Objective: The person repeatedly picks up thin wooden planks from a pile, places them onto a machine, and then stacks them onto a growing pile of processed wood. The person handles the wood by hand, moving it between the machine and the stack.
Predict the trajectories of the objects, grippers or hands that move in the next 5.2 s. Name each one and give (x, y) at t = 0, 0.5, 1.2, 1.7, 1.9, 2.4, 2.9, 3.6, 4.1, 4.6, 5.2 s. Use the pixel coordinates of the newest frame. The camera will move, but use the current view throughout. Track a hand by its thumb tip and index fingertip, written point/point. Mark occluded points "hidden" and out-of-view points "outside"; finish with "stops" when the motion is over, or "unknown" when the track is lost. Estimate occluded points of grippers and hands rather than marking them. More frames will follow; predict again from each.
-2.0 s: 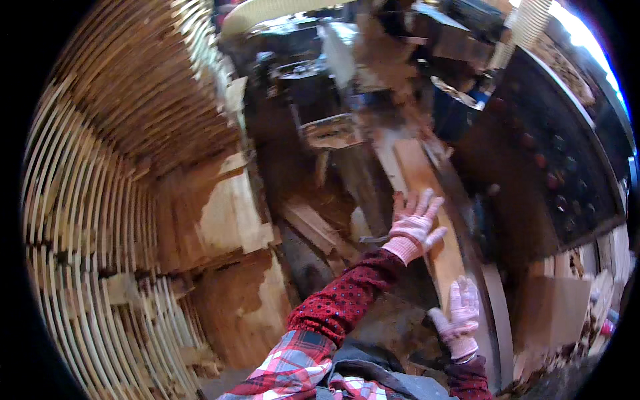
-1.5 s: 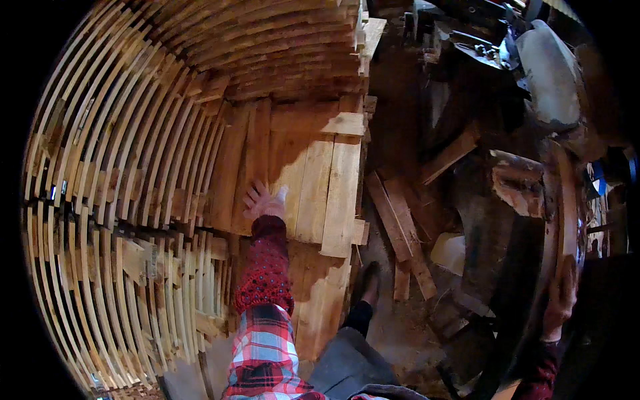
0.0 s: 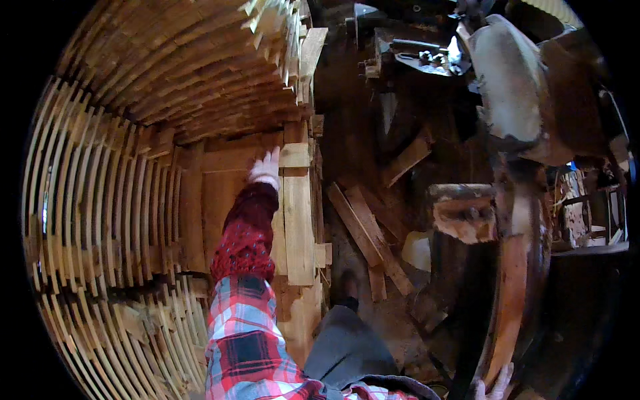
reddish wooden plank: (510, 300) (518, 265) (535, 329) (533, 316) (538, 343) (538, 244) (558, 232) hidden hidden hidden hidden
rough-edged wooden plank: (255, 158) (283, 266) outside (513, 359) (524, 365) (369, 373) outside (537, 275) (542, 253) hidden hidden
pale wooden plank: (298, 210) (298, 210) (298, 210) (298, 210) (298, 210) (298, 210) (298, 210) (304, 189) (303, 213) (508, 353) (527, 234)
thin wooden plank: (278, 220) (278, 220) (278, 220) (278, 220) (278, 220) (278, 220) (278, 220) (278, 220) (278, 220) (278, 220) (269, 188)
left hand: (275, 182)/(272, 151) (307, 267)/(308, 259) (225, 345)/(257, 319) (455, 288)/(469, 277) (509, 297)/(507, 290) (326, 302)/(346, 282) (313, 326)/(344, 301) (329, 233)/(297, 212) (305, 256)/(292, 238) (430, 351)/(423, 319) (276, 233)/(265, 225)
right hand: (484, 379)/(506, 364) (504, 334)/(509, 318) (478, 365)/(483, 353) (484, 364)/(493, 353) (484, 362)/(497, 349) (500, 289)/(509, 264) (423, 386)/(448, 356) (512, 318)/(518, 307) (503, 265)/(514, 246) outside/(487, 393) (517, 276)/(522, 259)

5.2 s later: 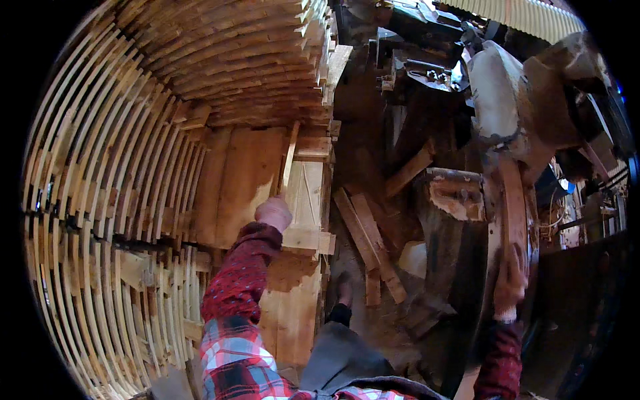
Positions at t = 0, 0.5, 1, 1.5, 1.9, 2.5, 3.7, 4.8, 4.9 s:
pale wooden plank: (514, 215) (521, 190) hidden hidden hidden hidden hidden hidden hidden
thin wooden plank: (288, 170) (452, 329) (517, 220) (532, 240) (532, 240) (532, 240) hidden hidden hidden
knotty wooden plank: (262, 175) (262, 175) (276, 173) (329, 224) (482, 379) (510, 340) (494, 175) hidden hidden
thin wooden plank: (298, 239) (298, 239) (298, 239) (298, 239) (298, 239) (298, 239) (272, 266) (507, 282) (512, 242)
left hand: (287, 213)/(278, 205) (423, 369)/(425, 347) (281, 216)/(263, 198) (319, 260)/(314, 252) outside/(449, 395) (467, 336)/(465, 313) (251, 258)/(255, 257) (276, 218)/(246, 211) (274, 214)/(247, 204)
right hand: (508, 264)/(512, 247) (419, 396)/(458, 370) (511, 303)/(512, 293) (464, 308)/(486, 283) outside (466, 383)/(498, 362) (317, 304)/(320, 270) (477, 375)/(485, 366) (498, 332)/(504, 320)

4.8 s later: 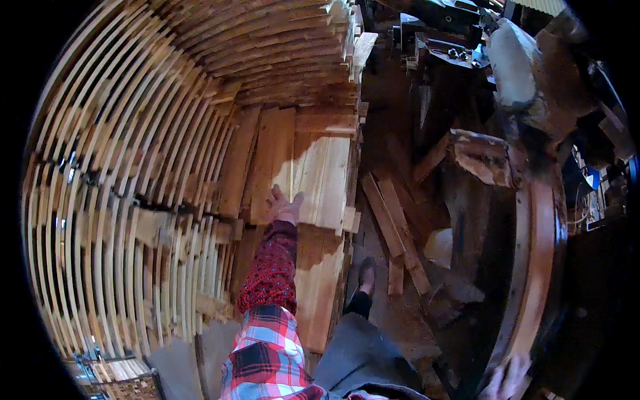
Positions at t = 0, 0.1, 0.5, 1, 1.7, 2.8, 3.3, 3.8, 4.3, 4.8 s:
thin wooden plank: (538, 265) (541, 222) (546, 185) hidden hidden hidden hidden hidden hidden hidden
thin wooden plank: (278, 163) (277, 163) (293, 165) (490, 269) (539, 185) hidden hidden hidden hidden hidden
thin wooden plank: (259, 165) (259, 165) (259, 165) (259, 165) (267, 161) (540, 204) (547, 189) hidden hidden hidden
thin wooden plank: (238, 162) (238, 162) (238, 162) (238, 162) (238, 162) (239, 163) (292, 146) (327, 175) (529, 303) hidden
left hand: (303, 195)/(273, 187) (302, 192)/(275, 181) (293, 190)/(288, 186) (458, 358)/(463, 328) (270, 204)/(249, 198) (229, 215)/(240, 216) (328, 212)/(325, 208) (327, 179)/(327, 180) (439, 295)/(446, 281) (237, 219)/(242, 222)
right hand: (500, 372)/(510, 361) (525, 324)/(533, 310) (544, 236)/(547, 220) (450, 391)/(487, 367) (544, 241)/(548, 225) (534, 316)/(543, 297) (549, 209)/(553, 192) (522, 253)/(531, 232) (481, 397)/(505, 382) (538, 261)/(544, 250)

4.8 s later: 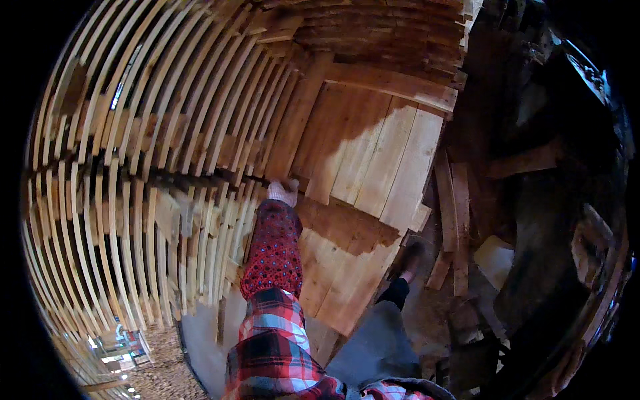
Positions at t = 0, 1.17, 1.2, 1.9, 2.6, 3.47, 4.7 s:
thin wooden plank: (298, 117) (429, 311) (438, 333) hidden hidden hidden hidden
thin wooden plank: (388, 83) (388, 83) (388, 83) (388, 83) (452, 181) outside hidden
pale wooden plank: (412, 170) (412, 170) (412, 170) (412, 170) (412, 170) (412, 170) (407, 146)
left hand: (282, 175)/(287, 178) (406, 260)/(419, 243) (416, 278)/(432, 258) (425, 159)/(431, 121) (440, 204)/(445, 198) (474, 254)/(459, 214) (391, 163)/(392, 156)
right hand: (565, 348)/(575, 342) (489, 373)/(524, 356) (467, 390)/(501, 368) (531, 382)/(544, 376) (593, 302)/(603, 292) outside (533, 358)/(552, 344)

